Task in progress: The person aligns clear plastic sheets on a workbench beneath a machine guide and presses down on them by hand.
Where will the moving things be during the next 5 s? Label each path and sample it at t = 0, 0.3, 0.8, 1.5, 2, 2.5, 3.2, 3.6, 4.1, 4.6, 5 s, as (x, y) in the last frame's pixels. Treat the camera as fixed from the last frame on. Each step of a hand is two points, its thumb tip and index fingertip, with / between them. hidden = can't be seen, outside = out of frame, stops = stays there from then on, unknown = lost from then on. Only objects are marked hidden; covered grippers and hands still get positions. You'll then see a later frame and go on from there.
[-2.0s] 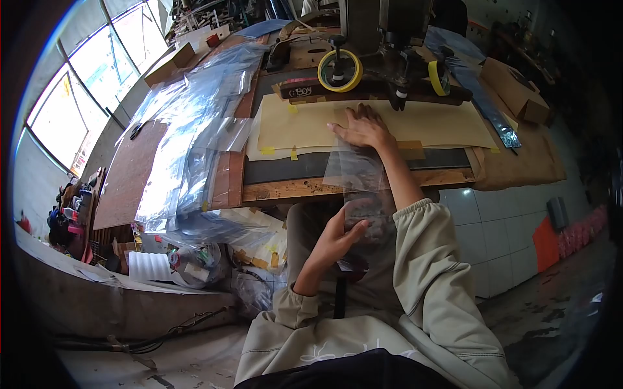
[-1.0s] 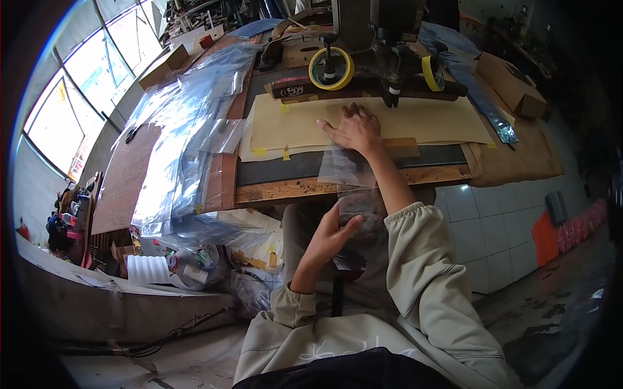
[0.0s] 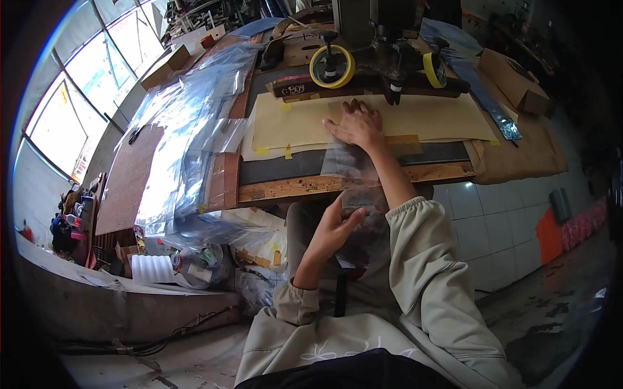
left hand: (365, 208)/(365, 191) (366, 208)/(366, 190) (366, 210)/(365, 191) (366, 208)/(363, 189) (364, 209)/(363, 193) (355, 209)/(350, 201) (354, 204)/(346, 207) (355, 204)/(350, 201) (354, 204)/(347, 206) stops
right hand: (325, 122)/(347, 103) (325, 123)/(348, 102) (326, 124)/(347, 102) (319, 116)/(345, 104) (322, 129)/(349, 113) (324, 127)/(348, 114) (329, 125)/(343, 115) stops

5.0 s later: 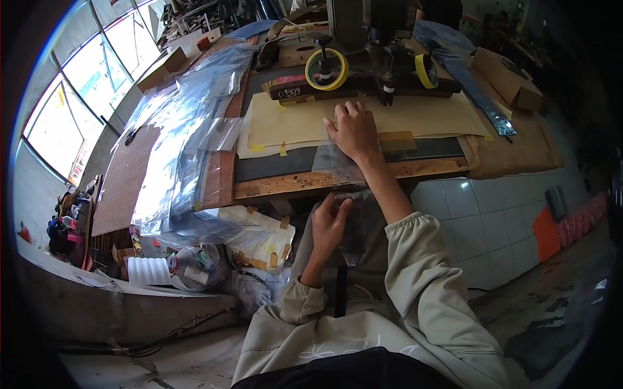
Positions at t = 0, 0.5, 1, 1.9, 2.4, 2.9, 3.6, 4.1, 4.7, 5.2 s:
clear plastic sheet: (351, 173) (352, 172) (352, 172) (369, 186) (365, 203) (364, 204) (361, 213) (357, 203) stops
left hand: (349, 199)/(342, 204) (348, 200)/(345, 199) (349, 195)/(347, 202) (350, 190)/(364, 204) (356, 254)/(361, 257) (354, 254)/(358, 257) (345, 252)/(355, 255) (346, 241)/(353, 246) stops
right hand: (327, 122)/(339, 115) (327, 122)/(338, 116) (328, 123)/(338, 116) (339, 143)/(346, 138) (353, 126)/(347, 115) (356, 128)/(351, 118) (347, 95)/(344, 93) (351, 119)/(348, 115) (348, 133)/(329, 119) (343, 138)/(323, 125)

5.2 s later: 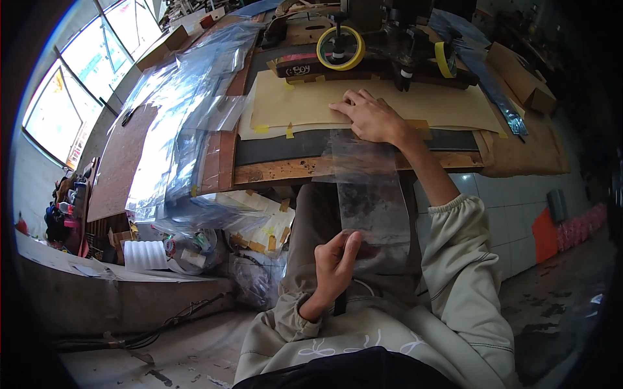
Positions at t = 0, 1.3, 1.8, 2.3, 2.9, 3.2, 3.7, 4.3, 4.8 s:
clear plastic sheet: (371, 194) (372, 186) (367, 160) (365, 156) stops
left hand: (354, 236)/(362, 238) (357, 206)/(360, 214) (350, 170)/(347, 189) (353, 160)/(343, 180) (352, 166)/(351, 167) (351, 166)/(351, 168) (352, 165)/(351, 168) (346, 166)/(344, 172) (348, 163)/(351, 166)
right hand: (355, 122)/(333, 107) (339, 149)/(358, 117) (335, 121)/(356, 100) (336, 114)/(356, 95) (337, 113)/(355, 95) (336, 113)/(356, 94) (336, 113)/(355, 95) (335, 114)/(352, 92) (334, 113)/(350, 91)

